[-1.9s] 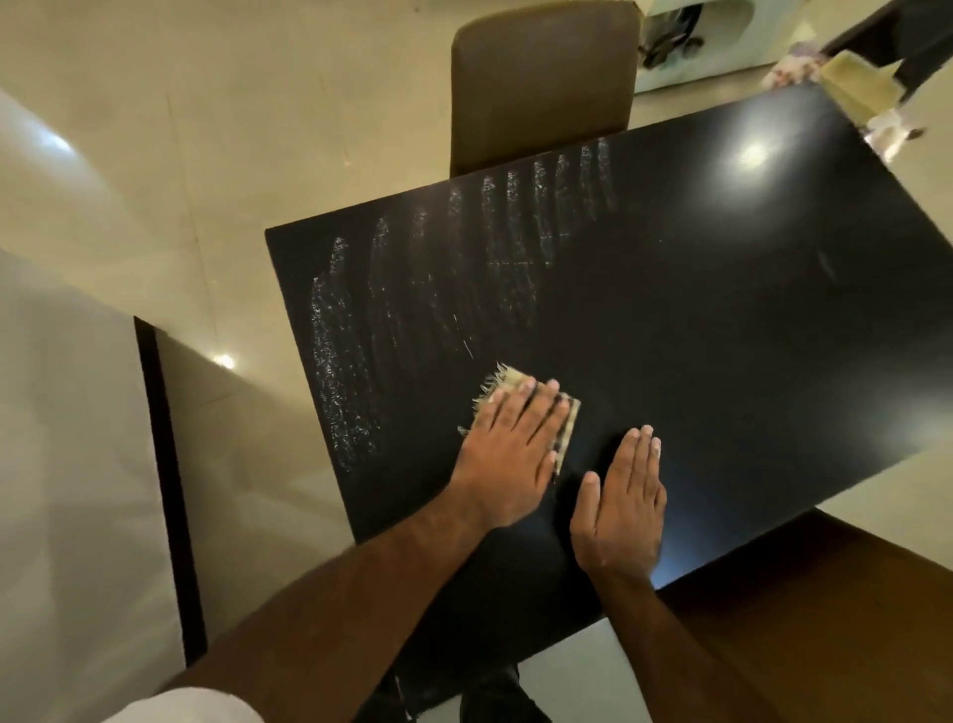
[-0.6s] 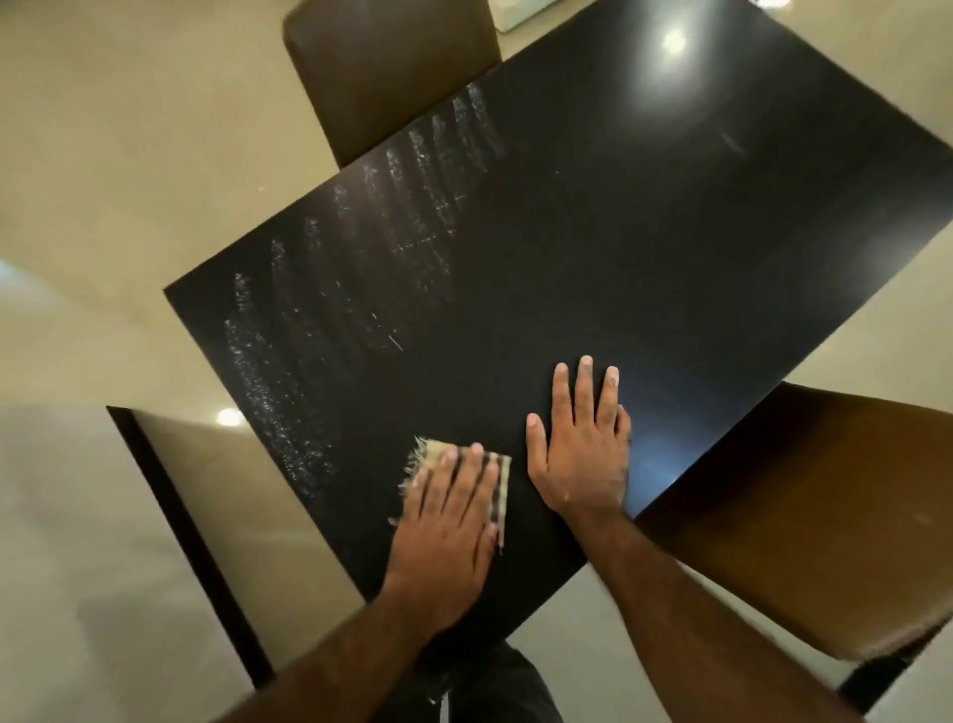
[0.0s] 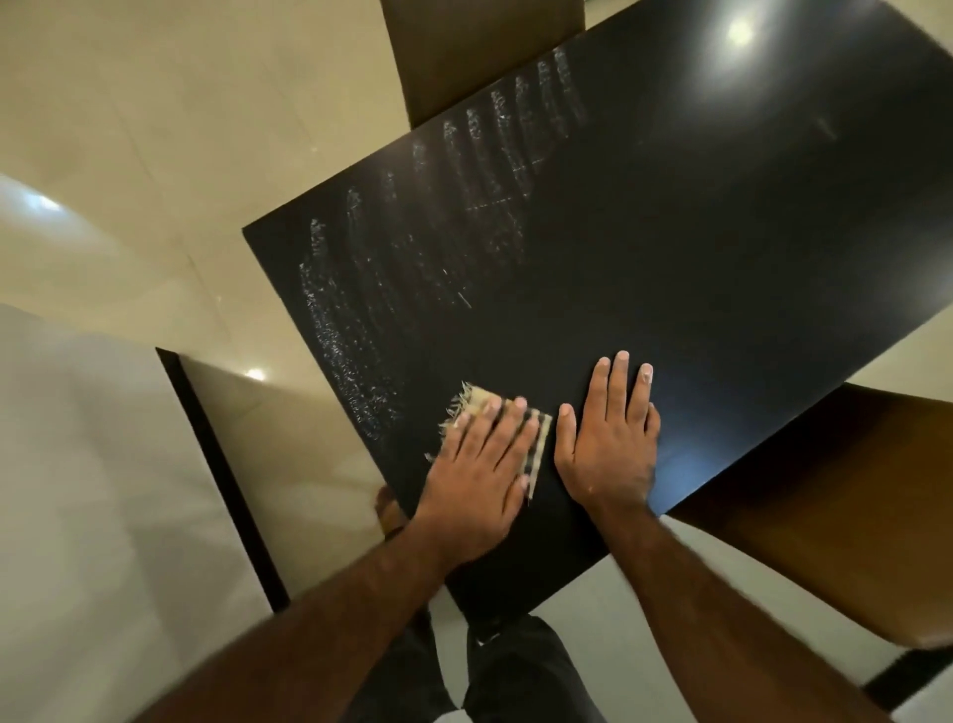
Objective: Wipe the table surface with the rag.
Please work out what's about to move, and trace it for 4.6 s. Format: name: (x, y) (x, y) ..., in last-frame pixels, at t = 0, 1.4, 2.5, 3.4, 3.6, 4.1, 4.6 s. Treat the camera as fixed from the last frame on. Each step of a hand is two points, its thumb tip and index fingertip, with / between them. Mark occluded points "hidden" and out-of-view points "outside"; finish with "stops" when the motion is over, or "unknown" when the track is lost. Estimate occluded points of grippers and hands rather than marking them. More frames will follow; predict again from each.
checkered rag: (499, 438) (398, 409) (424, 298) (521, 303) (538, 237) (516, 279) (445, 274)
left hand: (524, 473)/(525, 413) (415, 447)/(430, 389) (451, 322)/(454, 271) (425, 230)/(427, 183) (426, 228)/(428, 179) (426, 226)/(429, 179) (416, 220)/(428, 184)
right hand: (569, 406)/(612, 364) (461, 411)/(495, 364) (472, 415)/(521, 373) (477, 291)/(537, 269) (498, 221)/(558, 210) (484, 274)/(525, 247) (409, 280)/(444, 247)

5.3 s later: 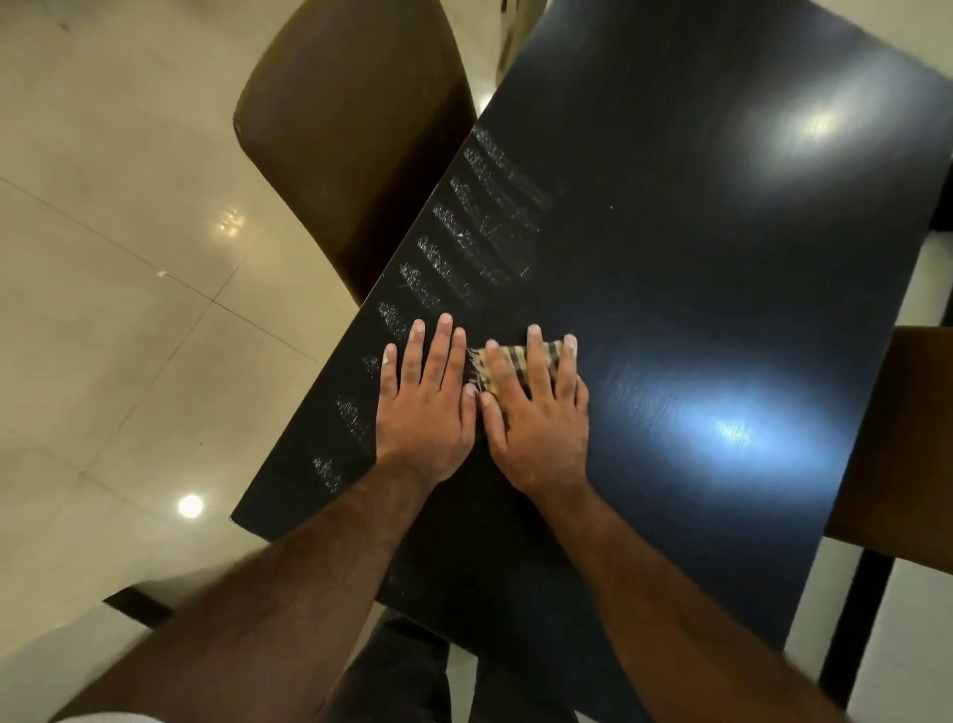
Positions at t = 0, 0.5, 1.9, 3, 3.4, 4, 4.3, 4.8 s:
checkered rag: (523, 379) (532, 271) (506, 401) (540, 562) (381, 528) (389, 487) (338, 536) (313, 457)
left hand: (468, 384)/(450, 327) (473, 375)/(454, 318) (454, 361)/(457, 315) (413, 448)/(443, 397) (419, 428)/(460, 375) (405, 422)/(452, 396) (377, 428)/(427, 405) (377, 358)/(429, 324)
right hand: (492, 396)/(504, 346) (497, 284)/(516, 240) (467, 424)/(488, 369) (495, 559)/(547, 511) (336, 522)/(396, 484) (345, 463)/(411, 448) (299, 519)/(368, 500) (275, 435)/(342, 425)

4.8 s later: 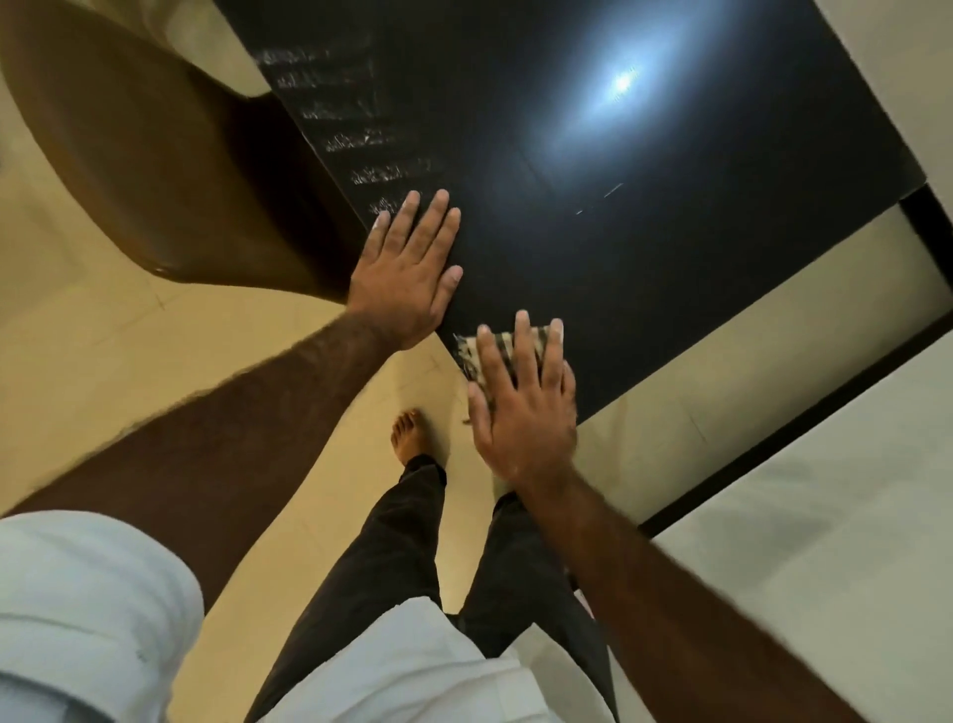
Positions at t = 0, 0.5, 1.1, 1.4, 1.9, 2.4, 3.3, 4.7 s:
checkered rag: (511, 364) (518, 272) (488, 349) (443, 249) (444, 257) (410, 136) (352, 118) (353, 149)
left hand: (455, 262)/(446, 201) (440, 250)/(445, 203) (536, 356)/(529, 292) (489, 237)/(465, 177) (489, 260)/(477, 197) (457, 128)/(438, 64) (398, 112)/(379, 49) (398, 143)/(381, 82)
right hand: (474, 388)/(496, 327) (475, 282)/(510, 233) (588, 265)/(620, 225) (568, 239)/(607, 186) (542, 168)/(566, 110) (522, 122)/(546, 66) (506, 91)/(531, 33) (521, 95)/(545, 43)

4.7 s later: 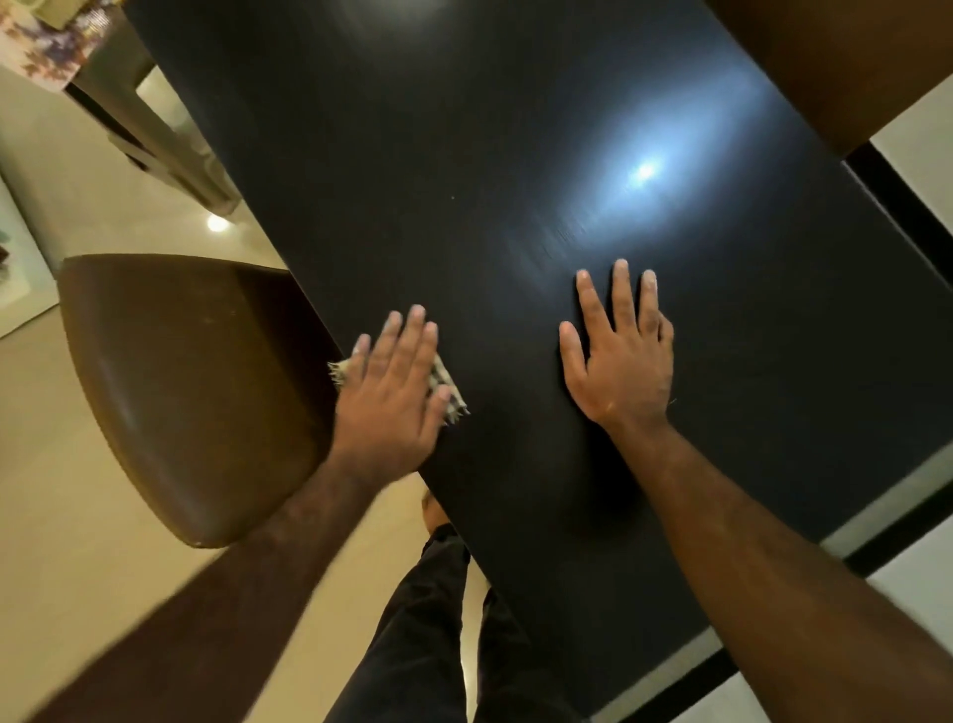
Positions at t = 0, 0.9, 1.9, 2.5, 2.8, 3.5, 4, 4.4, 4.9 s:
checkered rag: (398, 391) (431, 408) (741, 646) outside outside outside outside outside outside
left hand: (443, 382)/(426, 321) (476, 414)/(470, 349) (751, 657)/(807, 597) outside outside outside outside outside outside
right hand: (568, 325)/(590, 272) (670, 444)/(721, 403) (909, 653)/(927, 582) outside outside outside outside outside outside

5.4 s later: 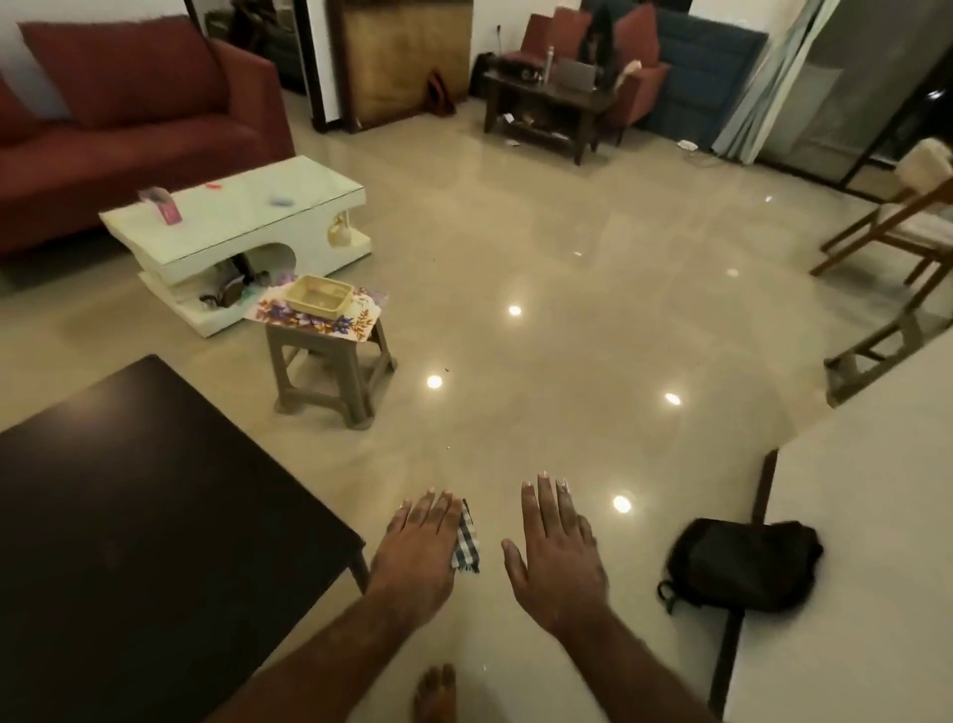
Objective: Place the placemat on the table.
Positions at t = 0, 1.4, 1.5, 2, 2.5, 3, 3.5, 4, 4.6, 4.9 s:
checkered rag: (454, 538) (322, 139) (313, 131) (292, 127) (283, 182) (277, 172) stops
yellow plastic basket: (319, 297) (319, 297) (319, 297) (319, 297) (319, 297) (319, 297) (319, 296) (299, 257) (290, 237) (290, 239)
left hand: (442, 532)/(453, 473) (340, 284)/(324, 273) (335, 277)/(319, 267) (321, 261)/(315, 263) (330, 284)/(301, 277) (325, 288)/(296, 291) (312, 299)/(305, 305) (298, 264)/(292, 267) (289, 249)/(281, 239) (289, 251)/(282, 241)
right hand: (506, 543)/(530, 490) (372, 269)/(366, 249) (363, 264)/(357, 244) (341, 250)/(334, 243) (342, 266)/(335, 265) (343, 279)/(334, 273) (346, 283)/(335, 276) (340, 255)/(342, 262) (358, 293)/(367, 285) (359, 294)/(369, 294)

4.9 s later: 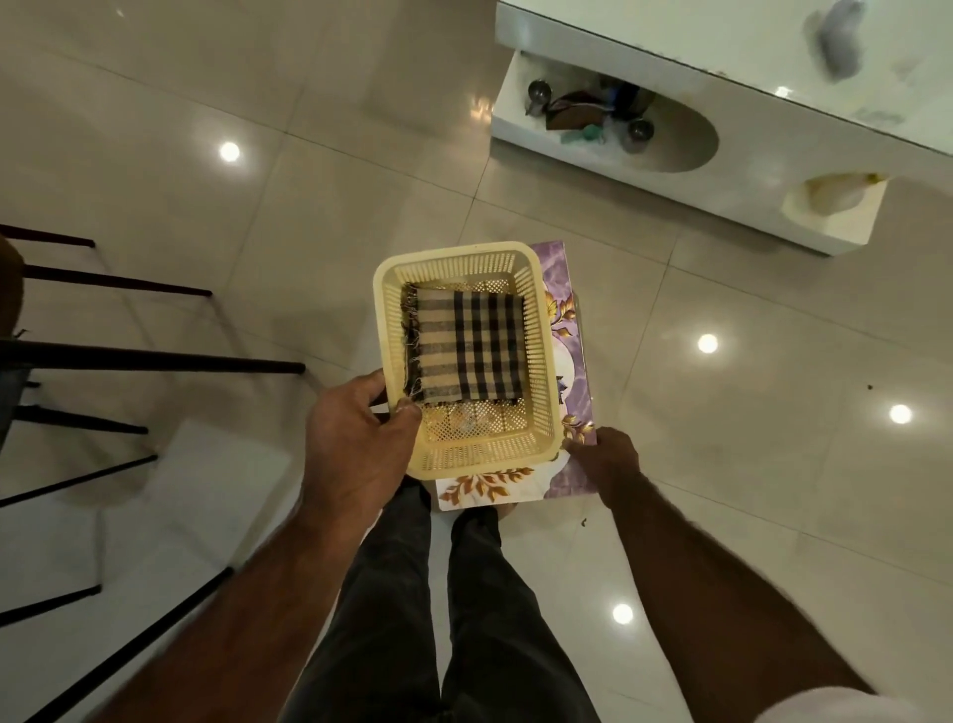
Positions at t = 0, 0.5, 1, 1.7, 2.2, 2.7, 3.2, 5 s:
yellow plastic basket: (468, 359) (355, 314) (494, 363) (458, 448) (395, 598) hidden hidden hidden
floral placemat: (503, 379) (583, 356) (732, 347) (548, 348) (106, 348) outside outside hidden
left hand: (409, 395)/(422, 364) (314, 365)/(318, 346) (457, 395)/(459, 390) (328, 366)/(394, 389) outside outside outside unknown
right hand: (560, 440)/(581, 447) (653, 464)/(647, 452) (779, 527)/(759, 505) (661, 485)/(651, 462) (279, 456)/(260, 449) outside outside unknown

